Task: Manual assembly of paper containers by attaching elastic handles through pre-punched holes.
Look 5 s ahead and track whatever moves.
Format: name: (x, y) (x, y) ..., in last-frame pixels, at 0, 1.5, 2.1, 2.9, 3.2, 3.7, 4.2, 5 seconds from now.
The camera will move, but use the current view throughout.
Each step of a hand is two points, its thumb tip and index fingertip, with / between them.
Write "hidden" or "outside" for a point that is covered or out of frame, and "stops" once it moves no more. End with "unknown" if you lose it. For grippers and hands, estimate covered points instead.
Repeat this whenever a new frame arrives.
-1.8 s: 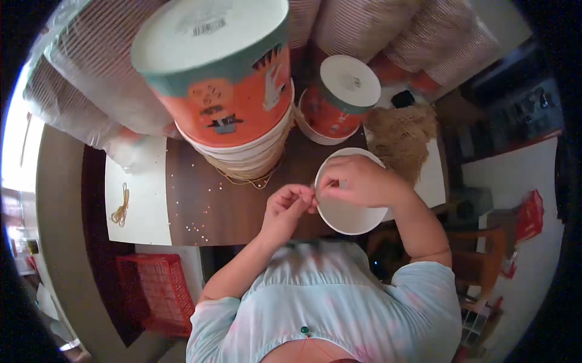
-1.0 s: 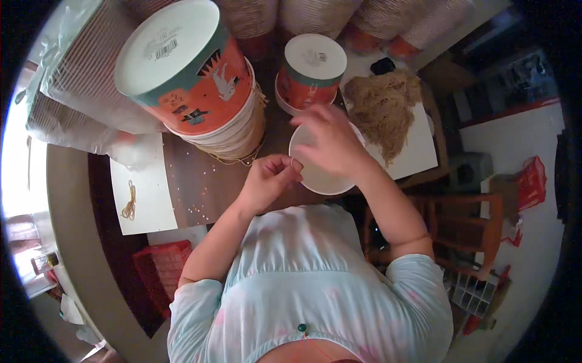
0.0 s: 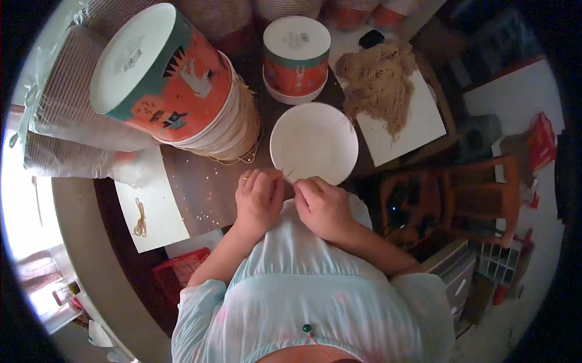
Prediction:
orange and teal paper bucket: (314, 145) (293, 128) (293, 127) (294, 130) (296, 131) (284, 153) (148, 113) (154, 71)
tan elastic cord: (286, 176) (291, 175) (290, 174) (290, 182) (283, 188) (293, 199) hidden hidden
left hand: (277, 179)/(278, 175) (293, 184)/(291, 176) (285, 181)/(285, 179) (288, 190)/(291, 191) (279, 198)/(280, 199) (293, 213)/(296, 211) (134, 286)/(101, 117) (201, 153)/(158, 136)
right hand: (301, 191)/(301, 188) (301, 177)/(291, 174) (304, 170)/(292, 170) (302, 190)/(301, 178) (300, 182)/(303, 178) (311, 117)/(312, 90) (327, 140)/(317, 3) (299, 70)/(302, 52)

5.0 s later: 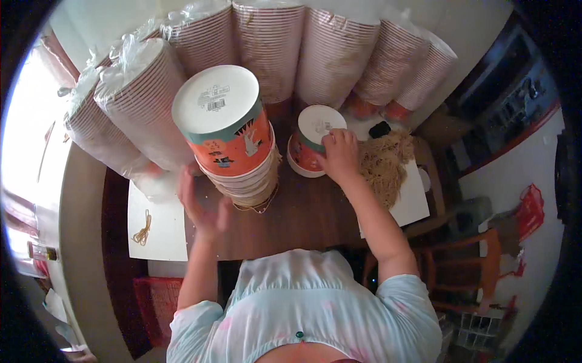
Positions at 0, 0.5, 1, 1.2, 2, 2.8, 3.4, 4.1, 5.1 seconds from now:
orange and teal paper bucket: (316, 138) (334, 107) (317, 199) (301, 210) (312, 214) (312, 214) (312, 214) (312, 214) (309, 221)
tan elastic cord: hidden hidden hidden hidden (395, 128) (364, 193) (311, 222) (304, 253) (328, 194)
left hand: (231, 195)/(200, 169) (323, 164)/(295, 136) (311, 238)/(311, 219) (299, 247)/(300, 239) (331, 171)/(330, 161) (303, 225)/(305, 233) (305, 219)/(311, 231) (298, 261)/(299, 252) (278, 216)/(275, 205)
right hand: (317, 150)/(322, 136) (341, 124)/(351, 111) (345, 214)/(338, 209) (366, 187)/(367, 187) (406, 119)/(403, 123) (397, 177)/(395, 177) (315, 228)/(313, 219) (312, 252)/(311, 249) (328, 198)/(329, 197)

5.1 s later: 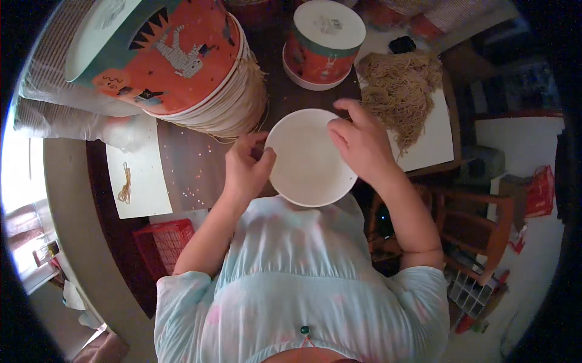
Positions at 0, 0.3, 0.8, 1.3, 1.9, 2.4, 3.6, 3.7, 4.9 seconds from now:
orange and teal paper bucket: (311, 158) (321, 157) (321, 157) (324, 159) (326, 169) (325, 168) (316, 121) (317, 120) (322, 126)
tan elastic cord: (338, 123) (350, 139) (347, 140) (344, 142) (346, 151) (346, 153) (278, 162) (279, 164) (291, 177)
left hand: (270, 149)/(266, 134) (273, 152)/(272, 143) (267, 145)/(273, 140) (271, 154)/(277, 147) (274, 165)/(278, 156) (275, 170)/(278, 158) (269, 183)/(273, 180) (272, 186)/(275, 183) (284, 196)/(289, 177)
right hand: (338, 129)/(340, 128) (292, 143)/(296, 143) (288, 143)/(290, 142) (287, 149)/(289, 147) (287, 161)/(290, 160) (288, 163)/(290, 161) (321, 174)/(322, 164) (318, 177)/(320, 168) (288, 194)/(292, 189)

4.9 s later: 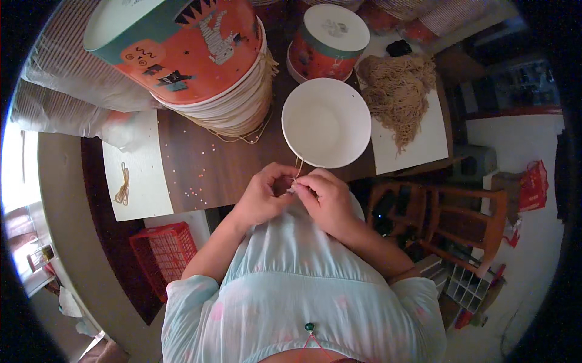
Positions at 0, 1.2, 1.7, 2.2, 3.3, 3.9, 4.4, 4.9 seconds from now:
orange and teal paper bucket: (326, 123) (307, 113) stops
tan elastic cord: (297, 172) (287, 165) (285, 164) (287, 166) (285, 164) (287, 164) (286, 167) (296, 166)
left hand: (291, 192)/(295, 173) (280, 171)/(285, 173) (284, 167)/(284, 174) (281, 169)/(283, 173) (284, 170)/(285, 168) (283, 174)/(280, 170) (275, 169)/(275, 166) (283, 177)/(284, 175)
right hand: (296, 189)/(299, 184) (293, 161)/(281, 155) (297, 163)/(276, 158) (300, 166)/(289, 163) (296, 161)/(291, 165) (295, 160)/(289, 162) (297, 161)/(294, 155) (305, 159)/(298, 161)

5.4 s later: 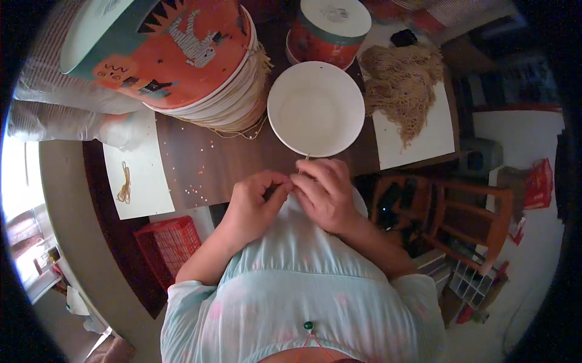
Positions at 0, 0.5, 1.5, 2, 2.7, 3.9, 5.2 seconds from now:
orange and teal paper bucket: (316, 109) (317, 114) (341, 144) (341, 144) (341, 144) (344, 149) (333, 125)
tan elastic cord: (302, 167) (295, 187) (297, 160) (314, 183) (309, 163) (302, 135) (295, 161)
left hand: (285, 186)/(286, 183) (276, 225)/(285, 213) (294, 132)/(309, 153) (312, 178)/(316, 185) (305, 166)/(307, 172) (294, 140)/(300, 135) (302, 155)/(306, 157)
right hand: (298, 187)/(299, 172) (315, 164)/(315, 162) (325, 151)/(323, 142) (320, 184)/(317, 127) (319, 167)/(320, 161) (308, 133)/(309, 132) (316, 174)/(317, 170)

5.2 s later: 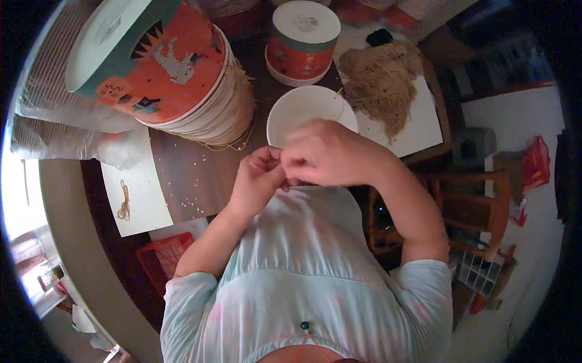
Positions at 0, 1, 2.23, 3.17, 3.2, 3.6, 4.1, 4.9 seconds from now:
orange and teal paper bucket: (312, 127) (309, 138) (280, 130) stops
tan elastic cord: (279, 165) (274, 173) (274, 182) (276, 183) (276, 183) (276, 182) (281, 185) (282, 182)
left hand: (287, 159)/(290, 161) (273, 182)/(275, 178) (271, 189)/(268, 188) (273, 188)/(270, 185) (273, 189)/(271, 185) (273, 187)/(270, 184) (272, 187)/(269, 183) (279, 193)/(279, 188)
right hand: (299, 175)/(300, 171) (290, 186)/(294, 175) (282, 191)/(275, 186) (285, 189)/(279, 194) (286, 189)/(279, 194) (286, 188)/(279, 186) (286, 188)/(278, 191) (288, 183)/(280, 185)

